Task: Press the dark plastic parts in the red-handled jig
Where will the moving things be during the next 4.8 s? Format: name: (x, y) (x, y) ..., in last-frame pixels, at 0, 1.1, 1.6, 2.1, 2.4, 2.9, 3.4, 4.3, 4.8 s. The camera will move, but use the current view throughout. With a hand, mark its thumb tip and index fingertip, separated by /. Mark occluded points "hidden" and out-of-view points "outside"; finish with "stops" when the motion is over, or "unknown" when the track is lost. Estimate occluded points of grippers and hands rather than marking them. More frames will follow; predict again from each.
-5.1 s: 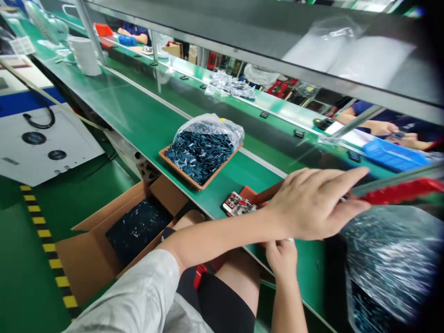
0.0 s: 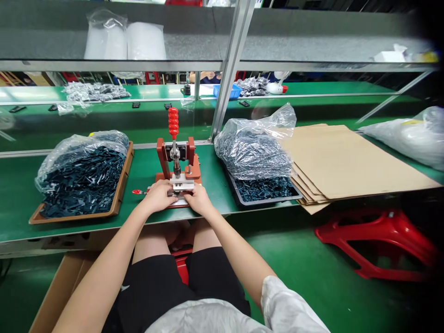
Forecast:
large red ribbed press lever: (173, 123) (173, 123) (173, 123) (173, 161) (169, 115) (172, 123) stops
small red toggle clamp handle: (137, 191) (139, 192) hidden hidden hidden (152, 193) (140, 190) stops
left hand: (177, 198)/(177, 192) (161, 195)/(161, 183) (162, 178)/(157, 167) (187, 164)/(180, 146) (181, 125)/(182, 118) (158, 192)/(157, 184) (148, 205)/(138, 197) (98, 210)/(97, 210) (110, 196)/(106, 199)
right hand: (183, 192)/(176, 189) (183, 193)/(176, 189) (185, 191)/(182, 186) (185, 192)/(181, 188) (187, 191)/(182, 189) (184, 194)/(180, 190) (185, 197)/(180, 196) (243, 190)/(241, 190) (249, 181)/(242, 180)

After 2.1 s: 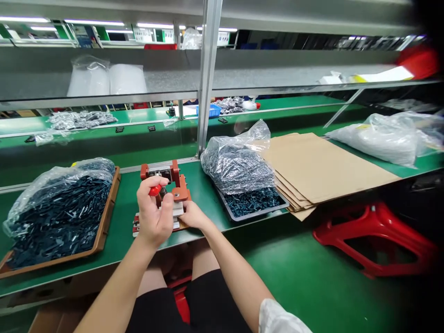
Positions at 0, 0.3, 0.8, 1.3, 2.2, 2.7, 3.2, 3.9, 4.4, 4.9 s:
large red ribbed press lever: (155, 191) (150, 146) (155, 152) stops
small red toggle clamp handle: hidden hidden (142, 220) (127, 219) stops
flat dark plastic part: hidden hidden hidden hidden hidden (89, 233) (79, 226) (178, 266) (176, 252) (163, 212)
small dark plastic insert: hidden hidden hidden hidden hidden hidden (234, 201) (178, 247) (180, 234) (189, 215)
left hand: (170, 191)/(162, 174) (162, 154)/(163, 146) (147, 218)/(146, 209) (137, 235)/(126, 227) (80, 247)/(79, 247) (95, 228)/(91, 231) (87, 226)/(83, 221) (188, 256)/(184, 262) (177, 250)/(177, 250) (163, 213)/(164, 216)
right hand: (177, 214)/(171, 211) (178, 212)/(173, 211) (175, 216)/(171, 213) (176, 221)/(171, 220) (234, 205)/(232, 205) (237, 196)/(232, 195) (235, 201)/(235, 203) (183, 244)/(178, 244) (184, 231)/(179, 231) (193, 214)/(191, 212)

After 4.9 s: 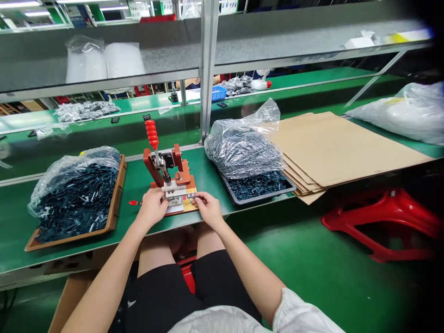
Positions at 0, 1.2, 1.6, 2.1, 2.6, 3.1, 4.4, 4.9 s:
large red ribbed press lever: (151, 134) (151, 134) (151, 134) (151, 134) (151, 134) (156, 165) hidden (159, 133)
flat dark plastic part: (166, 197) (170, 202) (171, 201) hidden hidden hidden hidden (180, 198)
small dark plastic insert: (192, 199) (182, 200) (180, 199) hidden hidden hidden hidden hidden
left hand: (167, 198)/(168, 201) (172, 205)/(172, 201) (172, 206)/(173, 205) (154, 190)/(151, 178) (154, 160)/(142, 142) (163, 165)/(168, 159) unknown
right hand: (196, 198)/(194, 196) (177, 200)/(173, 198) (178, 200)/(172, 197) (182, 198)/(175, 196) (181, 197)/(177, 195) (180, 197)/(175, 193) (185, 193)/(181, 189) (180, 200)/(177, 194)

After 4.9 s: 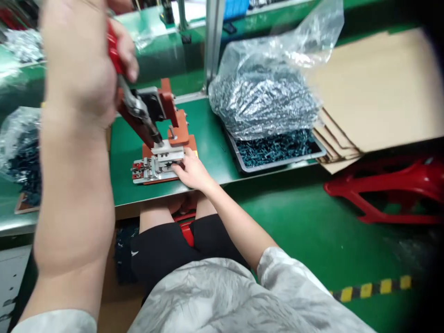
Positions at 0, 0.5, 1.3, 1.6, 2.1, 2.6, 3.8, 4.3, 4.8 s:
large red ribbed press lever: (113, 48) (95, 49) stops
small red toggle clamp handle: hidden (139, 168) (143, 173) (120, 174) stops
flat dark plastic part: (173, 164) hidden hidden hidden hidden (152, 235) hidden hidden hidden
left hand: (22, 5)/(121, 8) (149, 168)/(141, 154) (145, 167)/(146, 160) (118, 164)/(132, 162) (121, 167)/(117, 163) (156, 234)/(164, 227) unknown
right hand: (173, 166)/(170, 159) (172, 170)/(164, 157) (176, 172)/(172, 167) (174, 168)/(168, 164) (179, 168)/(174, 167) (159, 238)/(150, 240) (260, 148)/(252, 146) (246, 147)/(240, 148) (229, 162)/(222, 162)

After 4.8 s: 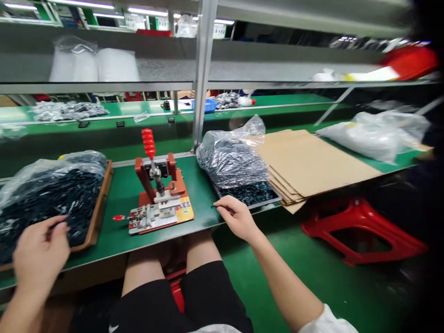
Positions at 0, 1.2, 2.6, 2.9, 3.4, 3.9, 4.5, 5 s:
large red ribbed press lever: (148, 143) (148, 143) (148, 143) (148, 143) (153, 175) (155, 176) (149, 154) (147, 144)
flat dark plastic part: (58, 225) (161, 211) hidden hidden hidden hidden hidden hidden
small dark plastic insert: (214, 205) (186, 206) hidden hidden hidden hidden hidden hidden
left hand: (72, 224)/(75, 215) (161, 211)/(162, 212) (133, 208)/(130, 197) (146, 203)/(139, 189) (166, 176)/(158, 157) (167, 171)/(164, 168) (164, 146)/(158, 146) unknown
right hand: (217, 206)/(212, 206) (189, 208)/(186, 206) unknown

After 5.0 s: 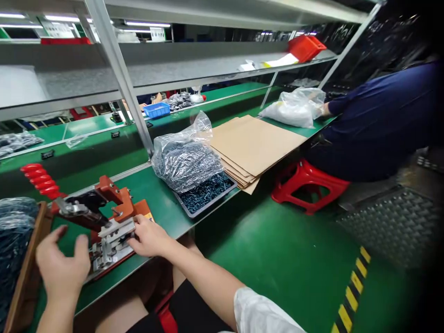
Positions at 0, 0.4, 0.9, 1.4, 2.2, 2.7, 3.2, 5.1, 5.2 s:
small red toggle clamp handle: hidden (74, 266) (59, 275) stops
flat dark plastic part: hidden hidden (126, 293) outside hidden hidden hidden hidden hidden
flat dark plastic part: hidden hidden hidden hidden hidden hidden outside hidden (120, 243)
small dark plastic insert: hidden hidden hidden hidden hidden hidden (159, 223) (144, 227) (138, 232)
right hand: (128, 241)/(126, 231) (127, 239)/(120, 229) (133, 286)/(133, 286) outside (192, 203)/(190, 202) (189, 192)/(186, 191) (161, 225)/(157, 227) (148, 227)/(145, 227) (142, 231)/(139, 232)

